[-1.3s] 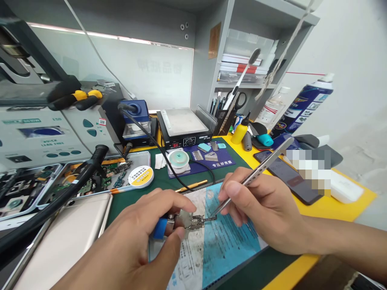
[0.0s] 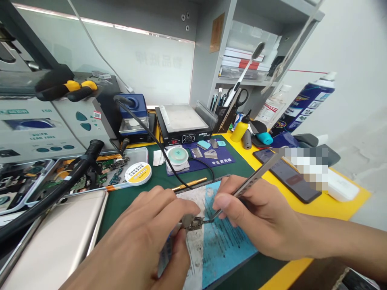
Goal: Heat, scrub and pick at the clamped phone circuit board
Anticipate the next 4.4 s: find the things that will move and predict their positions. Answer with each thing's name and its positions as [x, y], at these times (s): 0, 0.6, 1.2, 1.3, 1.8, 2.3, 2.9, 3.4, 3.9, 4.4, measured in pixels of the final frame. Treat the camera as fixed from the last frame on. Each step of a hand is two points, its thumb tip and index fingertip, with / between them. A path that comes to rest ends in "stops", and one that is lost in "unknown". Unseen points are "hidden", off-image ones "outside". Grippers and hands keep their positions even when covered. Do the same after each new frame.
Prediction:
metal tweezers: [248, 182] [251, 182] [252, 184] [252, 184] [252, 182] [242, 171] [244, 186] [243, 188] [243, 194] [248, 203]
left hand: [176, 228]/[197, 220] [178, 228]/[198, 222] [179, 228]/[198, 222] [178, 229]/[198, 223] [178, 229]/[197, 223] [180, 235]/[189, 224] [181, 238]/[191, 223] [183, 237]/[191, 224] [184, 237]/[191, 225] [184, 237]/[188, 227]
right hand: [217, 198]/[237, 223] [217, 202]/[232, 226] [218, 201]/[231, 227] [218, 201]/[231, 227] [219, 197]/[235, 224] [218, 181]/[218, 199] [215, 204]/[229, 227] [214, 203]/[229, 227] [216, 207]/[227, 228] [217, 215]/[235, 235]

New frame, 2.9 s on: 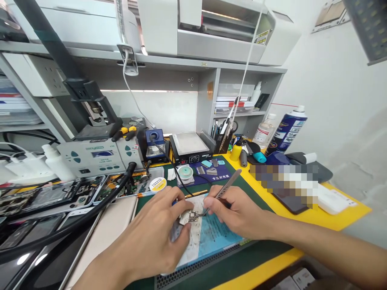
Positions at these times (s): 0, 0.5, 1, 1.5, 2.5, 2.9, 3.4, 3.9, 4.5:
metal tweezers: [224, 189] [223, 191] [223, 194] [225, 199] [225, 198] [227, 184] [226, 169] [224, 164] [219, 167]
phone circuit board in a metal clamp with blue knob: [187, 217] [187, 218] [187, 218] [187, 218] [187, 218] [187, 219] [189, 225] stops
left hand: [185, 223]/[193, 217] [187, 223]/[193, 217] [187, 223]/[192, 218] [187, 223]/[191, 220] [187, 223]/[192, 216] [187, 226]/[193, 216] [194, 231]/[194, 222] [193, 230]/[192, 223] [161, 187]/[165, 189]
right hand: [205, 199]/[216, 218] [204, 198]/[216, 218] [205, 201]/[214, 217] [206, 206]/[218, 220] [207, 205]/[218, 219] [209, 190]/[218, 209] [212, 167]/[212, 181] [211, 162]/[216, 175] [210, 162]/[213, 173]

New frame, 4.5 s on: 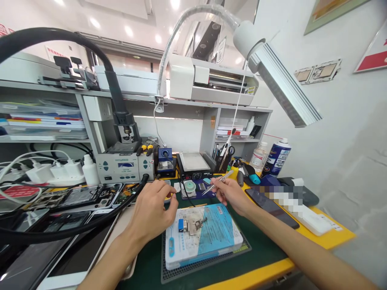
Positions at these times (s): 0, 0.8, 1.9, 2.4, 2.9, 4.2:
metal tweezers: [217, 183] [207, 189] hidden hidden hidden hidden
left hand: [172, 193]/[175, 196] [174, 195]/[176, 198] [174, 193]/[175, 198] [173, 193]/[175, 198] [174, 194]/[176, 199] [176, 198]/[177, 203]
right hand: [210, 178]/[213, 187] [210, 180]/[210, 186] [213, 199]/[213, 200] [210, 196]/[217, 198] [209, 197]/[217, 196] [213, 201]/[217, 198]

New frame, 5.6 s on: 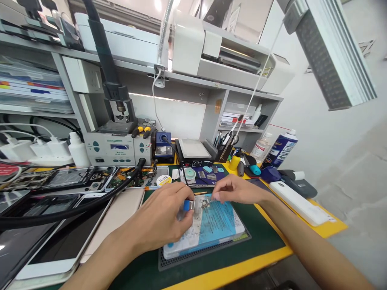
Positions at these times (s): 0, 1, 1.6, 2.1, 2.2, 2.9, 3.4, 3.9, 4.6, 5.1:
right hand: [212, 198]/[214, 203] [214, 199]/[216, 207] [215, 200]/[215, 208] [216, 200]/[216, 208] [216, 200]/[216, 208] [215, 199]/[217, 208] [213, 198]/[214, 203] [212, 200]/[215, 205] [214, 205]/[218, 207] [216, 203]/[217, 207]

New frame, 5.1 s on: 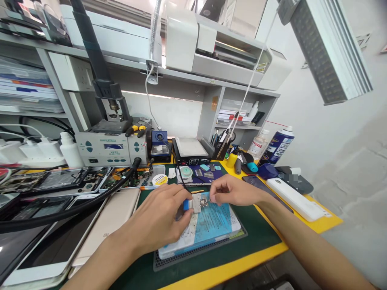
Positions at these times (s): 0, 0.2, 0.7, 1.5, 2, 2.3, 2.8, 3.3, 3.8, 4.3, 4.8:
phone circuit board in a metal clamp with blue knob: [196, 205] [196, 205] [193, 206] [193, 209] [194, 208] [194, 207] [193, 209] [191, 210] stops
black and white toothbrush: [227, 129] [227, 129] [227, 129] [225, 139] [226, 129] [243, 113] [258, 131] [213, 167] [225, 167] [231, 168] [216, 169]
left hand: [189, 208]/[191, 204] [189, 209]/[191, 205] [186, 211]/[187, 207] [191, 216]/[189, 204] [191, 215]/[190, 202] [191, 214]/[191, 201] [192, 215]/[190, 204] [188, 216]/[185, 211] [193, 215]/[191, 210] [192, 214]/[193, 207] [192, 214]/[193, 207]
right hand: [212, 201]/[213, 205] [210, 202]/[213, 205] [210, 190]/[211, 195] [219, 129]/[221, 125] [221, 121]/[224, 115] [233, 116]/[238, 103] [238, 138]/[240, 136] [205, 170]/[212, 177] [199, 181]/[205, 188] [202, 183]/[203, 189] [200, 187]/[206, 193]

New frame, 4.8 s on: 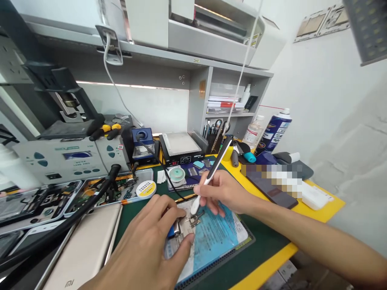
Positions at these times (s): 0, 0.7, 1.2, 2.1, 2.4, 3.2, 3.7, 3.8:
left hand: [188, 231]/[188, 219] [185, 231]/[188, 219] [185, 231]/[187, 219] [182, 229]/[184, 230] stops

